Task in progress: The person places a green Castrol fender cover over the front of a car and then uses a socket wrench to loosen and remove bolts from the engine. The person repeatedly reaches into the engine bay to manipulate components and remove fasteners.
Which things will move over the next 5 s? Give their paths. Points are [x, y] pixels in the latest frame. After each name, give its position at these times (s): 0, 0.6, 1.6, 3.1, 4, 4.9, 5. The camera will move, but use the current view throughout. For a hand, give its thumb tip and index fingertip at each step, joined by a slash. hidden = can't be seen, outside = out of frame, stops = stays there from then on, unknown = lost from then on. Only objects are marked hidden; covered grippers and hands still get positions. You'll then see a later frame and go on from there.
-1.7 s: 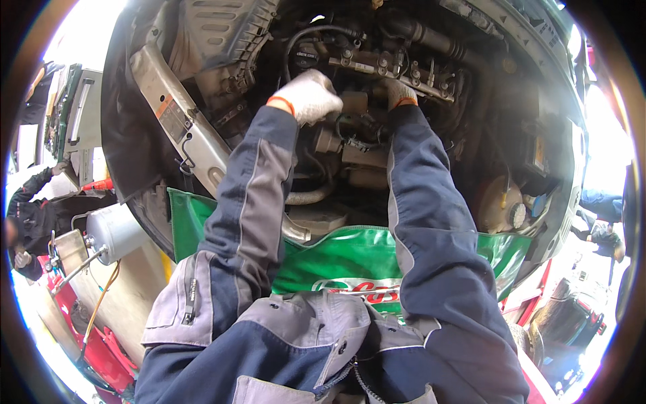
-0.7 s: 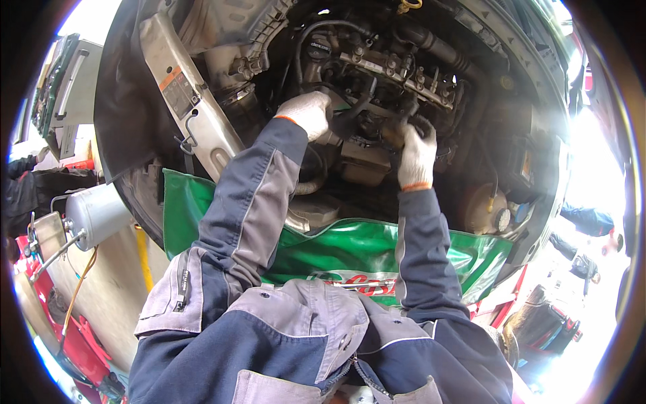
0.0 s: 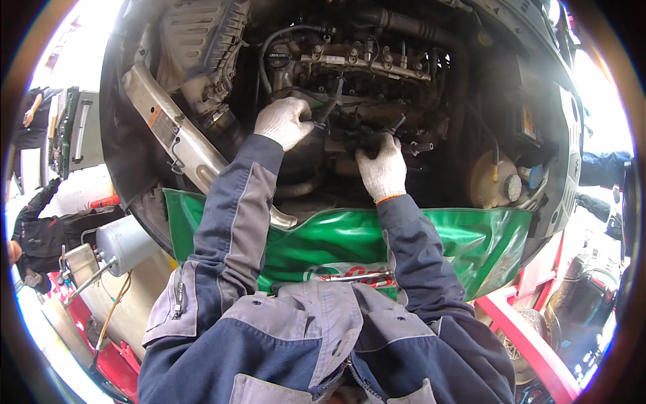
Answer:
ratchet wrench with extension bar: [348, 278] [348, 278] [340, 271] [126, 289] [80, 195] [64, 187] [66, 184]
small socket: hidden [391, 280] hidden [100, 281] [75, 169] hidden hidden
left hand: [309, 125]/[305, 114] [252, 221]/[246, 212] [322, 273]/[319, 266] [127, 295]/[131, 287] [80, 197]/[87, 196] [66, 187]/[68, 186] [68, 184]/[70, 184]
right hand: [362, 150]/[377, 137] [371, 142]/[378, 135] [381, 258]/[379, 248] [118, 267]/[129, 269] [79, 156]/[82, 163] [66, 108]/[72, 104] [66, 120]/[69, 115]

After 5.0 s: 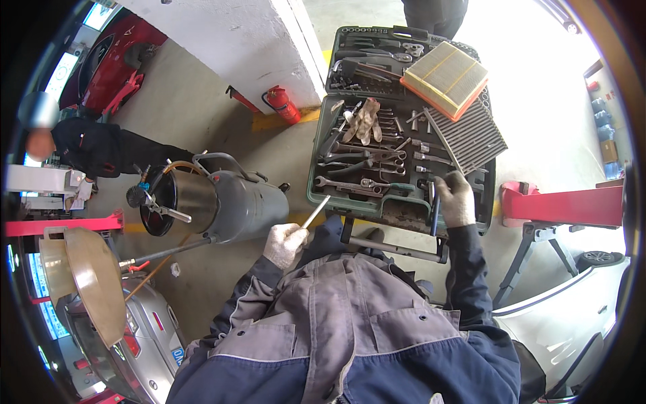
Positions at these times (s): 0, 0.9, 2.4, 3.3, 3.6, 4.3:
ratchet wrench with extension bar: [303, 227] [299, 218] [298, 215] [298, 221] [299, 222] [299, 215]
gray pleated cabin filter: [467, 135] [467, 135] [449, 142] [411, 131] stops
yellow air filter with orange rim: [446, 80] [446, 80] [446, 80] [421, 83] [428, 80] [428, 80]
left hand: [303, 231]/[305, 241] [300, 221]/[301, 229] [294, 214]/[294, 228] [293, 217]/[294, 232] [292, 217]/[295, 229] [291, 207]/[294, 215]
right hand: [437, 179]/[442, 184] [394, 146]/[394, 144] [485, 138]/[482, 144] [429, 47]/[434, 40] [434, 37]/[440, 34] [514, 153]/[494, 162]

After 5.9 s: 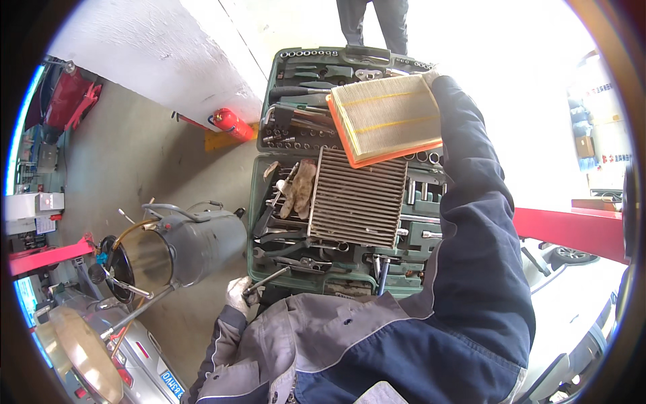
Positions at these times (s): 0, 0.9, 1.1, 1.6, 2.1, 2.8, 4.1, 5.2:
ratchet wrench with extension bar: [250, 289] [250, 289] [248, 285] [250, 284] [247, 286] [251, 279] outside outside
chrome universal joint adapter: [431, 235] [431, 235] [431, 235] [431, 235] [431, 235] [432, 234] outside outside
left hand: [245, 277]/[247, 289] [245, 276]/[247, 288] [242, 271]/[244, 284] [244, 272]/[242, 286] [244, 274]/[243, 286] [244, 271]/[247, 281] outside outside
right hand: [414, 65]/[414, 63] [424, 79]/[433, 72] [425, 80]/[433, 73] [410, 73]/[415, 68] [412, 67]/[415, 63] [431, 231]/[441, 224] outside outside

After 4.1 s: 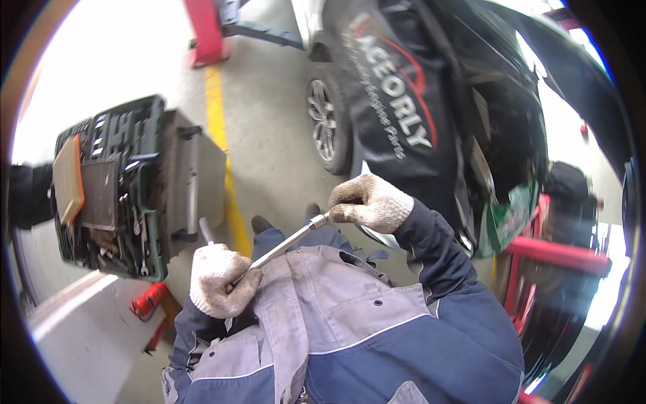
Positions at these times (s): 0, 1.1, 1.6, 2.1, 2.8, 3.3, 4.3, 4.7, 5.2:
ratchet wrench with extension bar: [257, 265] [486, 300] [512, 270] [520, 259] [525, 211] [510, 142] [485, 127] [483, 120] [502, 131]
chrome universal joint adapter: [322, 219] [504, 303] [526, 269] [533, 238] [531, 190] [521, 145] hidden hidden hidden
large chrome deep socket: hidden hidden [520, 269] [516, 234] [504, 182] [510, 143] hidden hidden [502, 137]
left hand: [257, 272]/[250, 275] [491, 302]/[486, 303] [518, 271]/[513, 273] [521, 261]/[522, 266] [537, 210]/[538, 207] [511, 143]/[509, 140] [487, 133]/[483, 129] [485, 139]/[482, 134] [504, 135]/[500, 133]
right hand: [336, 218]/[335, 217] [500, 302]/[497, 304] [534, 263]/[530, 265] [525, 206]/[524, 214] [507, 168]/[503, 181] [503, 179]/[499, 186] [505, 175]/[502, 179] stops

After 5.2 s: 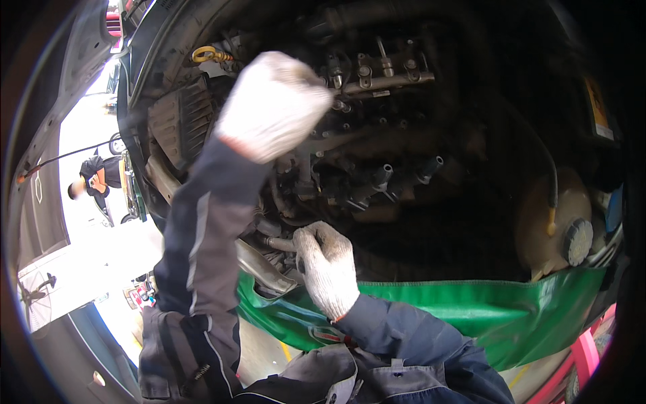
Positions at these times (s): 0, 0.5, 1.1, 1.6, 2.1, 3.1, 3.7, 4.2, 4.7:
ratchet wrench with extension bar: [313, 89] [203, 230] [269, 380] [232, 387] [214, 351] [142, 244] [131, 219] [130, 208] [129, 204]
chrome universal joint adapter: hidden [271, 213] [265, 332] [211, 330] [195, 328] [133, 229] [133, 204] [138, 195] [136, 188]
large chrome deep socket: [341, 105] [322, 195] [208, 340] [161, 375] [165, 317] [134, 201] hidden hidden [122, 164]
left hand: [320, 99]/[318, 96] [177, 241]/[180, 226] [288, 384]/[292, 362] [244, 384]/[244, 376] [216, 355]/[217, 351] [141, 244]/[143, 241] [130, 218]/[133, 216] [128, 208]/[131, 206] [127, 203]/[131, 202]
right hand: [298, 234]/[294, 243] [300, 241]/[292, 251] [263, 311]/[234, 304] [173, 353]/[178, 354] [175, 306]/[180, 299] [143, 197]/[146, 195] [125, 153]/[127, 152] [132, 158]/[132, 156] [133, 169]/[136, 167]

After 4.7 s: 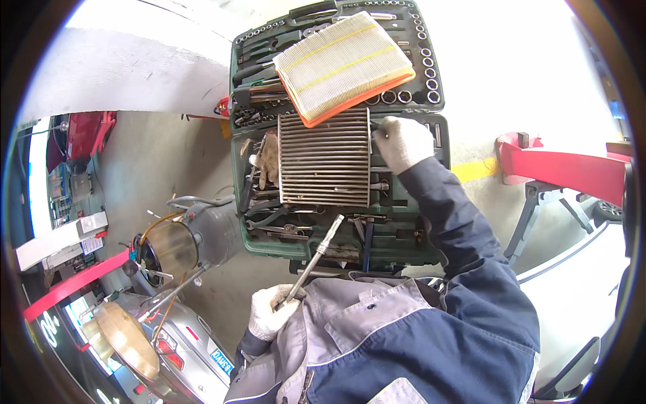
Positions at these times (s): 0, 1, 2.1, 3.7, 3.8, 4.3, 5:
ratchet wrench with extension bar: [292, 294] [288, 294] [264, 327] outside outside outside outside
gray pleated cabin filter: [324, 159] [305, 159] [264, 232] hidden hidden hidden hidden
chrome universal joint adapter: [330, 233] [323, 234] [301, 348] outside outside outside outside
slim chrome deep socket: [378, 134] [365, 124] hidden hidden outside outside outside
left hand: [296, 303]/[300, 291] [292, 307]/[298, 295] [254, 334]/[264, 327] outside outside outside outside
right hand: [377, 129]/[382, 134] [366, 125]/[376, 127] [316, 340]/[321, 343] outside outside outside outside

